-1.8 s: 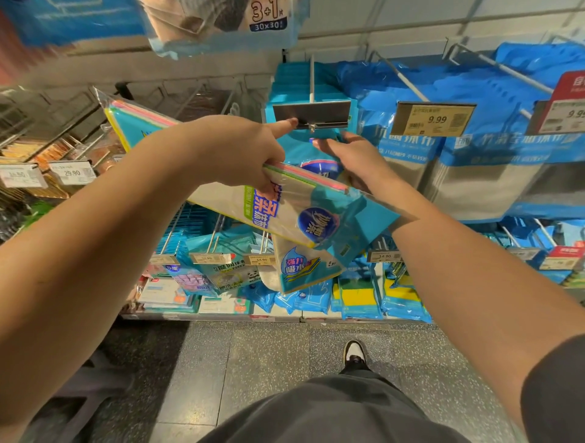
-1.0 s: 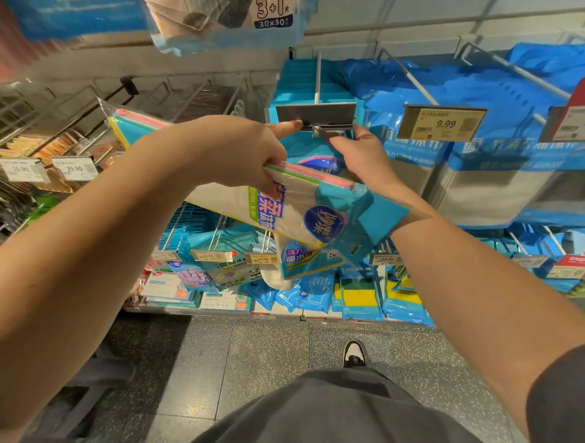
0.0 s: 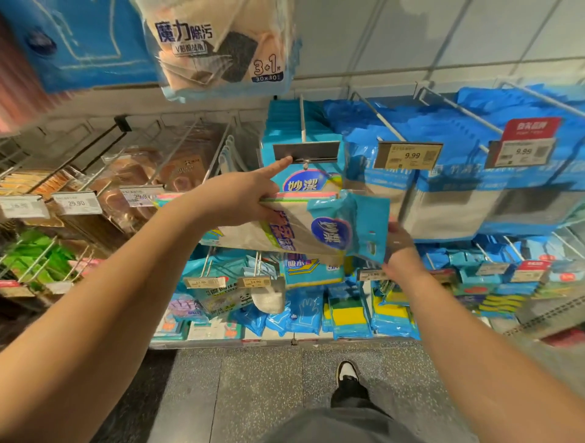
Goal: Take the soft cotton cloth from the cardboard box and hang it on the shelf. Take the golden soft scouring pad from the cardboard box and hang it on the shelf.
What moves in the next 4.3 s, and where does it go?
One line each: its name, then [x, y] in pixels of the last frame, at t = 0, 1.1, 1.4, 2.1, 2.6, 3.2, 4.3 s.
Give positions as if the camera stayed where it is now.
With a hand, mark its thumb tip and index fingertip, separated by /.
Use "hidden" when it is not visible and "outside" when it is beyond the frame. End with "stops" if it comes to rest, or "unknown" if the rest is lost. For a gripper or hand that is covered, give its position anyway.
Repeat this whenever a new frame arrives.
teal cotton cloth pack: [283, 224] [313, 257] [303, 246] [310, 220] [309, 219] [307, 216] hidden
hinged price tag holder: [306, 152] [306, 151] [307, 152] [306, 153] [306, 150] [313, 172] [313, 172]
left hand: [278, 215]/[269, 208] [304, 209]/[290, 160] [302, 204]/[290, 154] [307, 214]/[293, 173] [304, 202]/[296, 160] [295, 228]/[292, 198] outside
right hand: [358, 221]/[358, 215] [337, 182]/[334, 186] [329, 171]/[327, 177] [323, 179]/[320, 181] [330, 171]/[328, 173] [333, 173]/[331, 179] outside

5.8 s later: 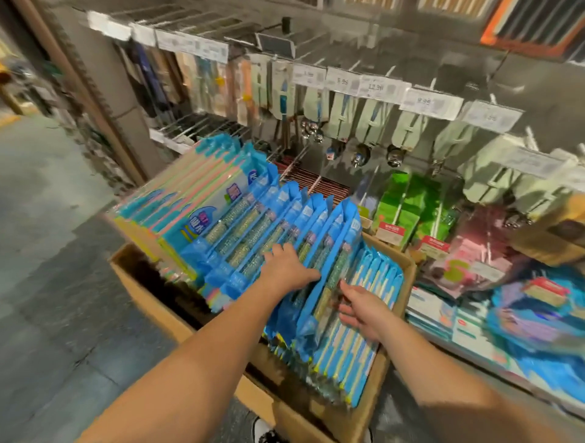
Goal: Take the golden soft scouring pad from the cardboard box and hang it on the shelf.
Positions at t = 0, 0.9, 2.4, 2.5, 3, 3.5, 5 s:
blue scouring pad pack: [331, 279] [478, 390] hidden hidden hidden hidden hidden
blue scouring pad pack: [314, 256] [388, 322] outside outside hidden hidden hidden
blue scouring pad pack: [297, 242] [376, 305] outside outside hidden hidden hidden
left hand: [317, 273]/[286, 247] [411, 358]/[387, 310] outside unknown
right hand: [337, 283]/[339, 292] [476, 350]/[447, 323] unknown

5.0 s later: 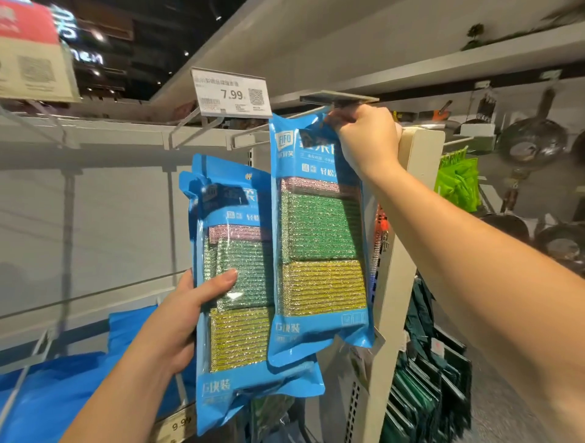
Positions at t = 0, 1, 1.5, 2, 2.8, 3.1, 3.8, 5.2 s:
blue scouring pad pack: [320, 237] [287, 217] [252, 189] stops
blue scouring pad pack: [242, 288] [187, 326] [217, 338] [299, 309] [326, 249] [325, 248] [281, 236] [261, 204]
blue scouring pad pack: [195, 260] [90, 277] [155, 287] [239, 270] [259, 332] [257, 336] [214, 293] [314, 245]
hinged price tag holder: [340, 98] [335, 112] [335, 112] [335, 112] [333, 101] [336, 103] [333, 114] [336, 104]
left hand: [236, 279]/[232, 262] [157, 348]/[154, 290] [209, 369]/[198, 297] [278, 293]/[262, 273] [301, 255]/[280, 240] [296, 255]/[281, 246] [222, 261]/[193, 256] [311, 226]/[297, 222]
right hand: [336, 113]/[323, 116] [298, 164]/[300, 164] [263, 190]/[265, 186] [320, 152]/[319, 157] [343, 117]/[339, 120] [329, 124]/[331, 124] [278, 188]/[313, 163] [336, 138]/[331, 127]

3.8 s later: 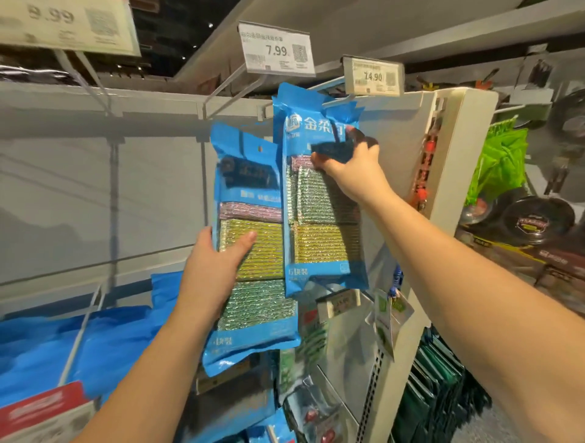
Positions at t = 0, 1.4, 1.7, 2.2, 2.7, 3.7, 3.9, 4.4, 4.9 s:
blue scouring pad pack: [322, 196] [315, 153] [315, 153] [315, 153] [315, 153] hidden hidden hidden hidden
blue scouring pad pack: [251, 254] [349, 212] [351, 206] [332, 200] [303, 190] hidden hidden hidden hidden
hinged price tag holder: [374, 77] [378, 65] [378, 64] [376, 72] [376, 72] hidden hidden hidden hidden
left hand: [261, 223]/[230, 219] [349, 191]/[333, 188] [356, 178]/[335, 180] [334, 171]/[310, 178] [299, 184]/[266, 191] unknown
right hand: [313, 155]/[348, 131] [377, 101]/[372, 90] [376, 98]/[367, 92] [342, 172]/[362, 148] [313, 201]/[336, 180] unknown

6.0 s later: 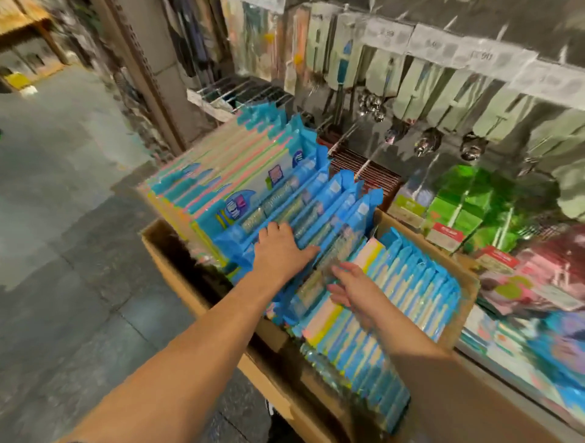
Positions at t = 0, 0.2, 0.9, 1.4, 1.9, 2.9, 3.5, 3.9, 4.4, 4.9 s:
blue scouring pad pack: [331, 260] [334, 263] [371, 270] outside hidden hidden hidden hidden hidden hidden
blue scouring pad pack: [317, 233] [323, 237] [329, 252] outside outside hidden hidden hidden hidden hidden
blue scouring pad pack: [304, 217] [313, 223] [312, 232] outside outside hidden hidden hidden hidden hidden
left hand: [318, 245]/[283, 223] [322, 250]/[291, 228] [336, 263]/[303, 227] outside unknown
right hand: [331, 267]/[337, 266] [334, 267]/[340, 268] [383, 271]/[394, 248] outside unknown

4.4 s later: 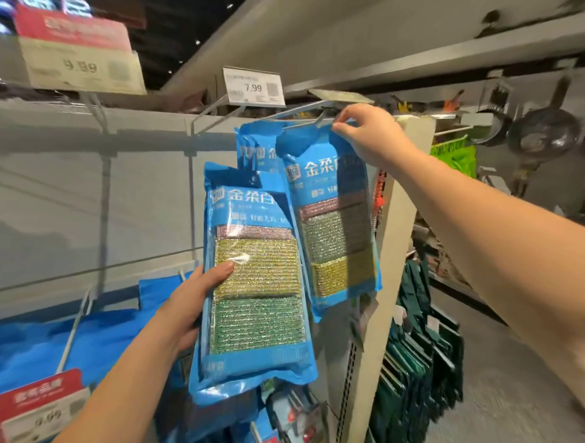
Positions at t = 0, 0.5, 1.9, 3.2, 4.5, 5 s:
blue scouring pad pack: [334, 219] [326, 194] [309, 141] hidden hidden hidden
blue scouring pad pack: [256, 279] [247, 269] [289, 280] [330, 209] [308, 210] [265, 183]
blue scouring pad pack: hidden hidden [236, 244] [272, 230] [245, 247] [310, 228]
left hand: [236, 268]/[237, 262] [230, 238]/[232, 246] [271, 285]/[261, 255] [306, 241]/[286, 231] [245, 253]/[227, 239] [312, 228]/[291, 216]
right hand: [333, 123]/[333, 128] [349, 96]/[343, 101] [308, 171]/[309, 170] [336, 111]/[335, 114] [292, 175]/[321, 157] [346, 134]/[338, 122]

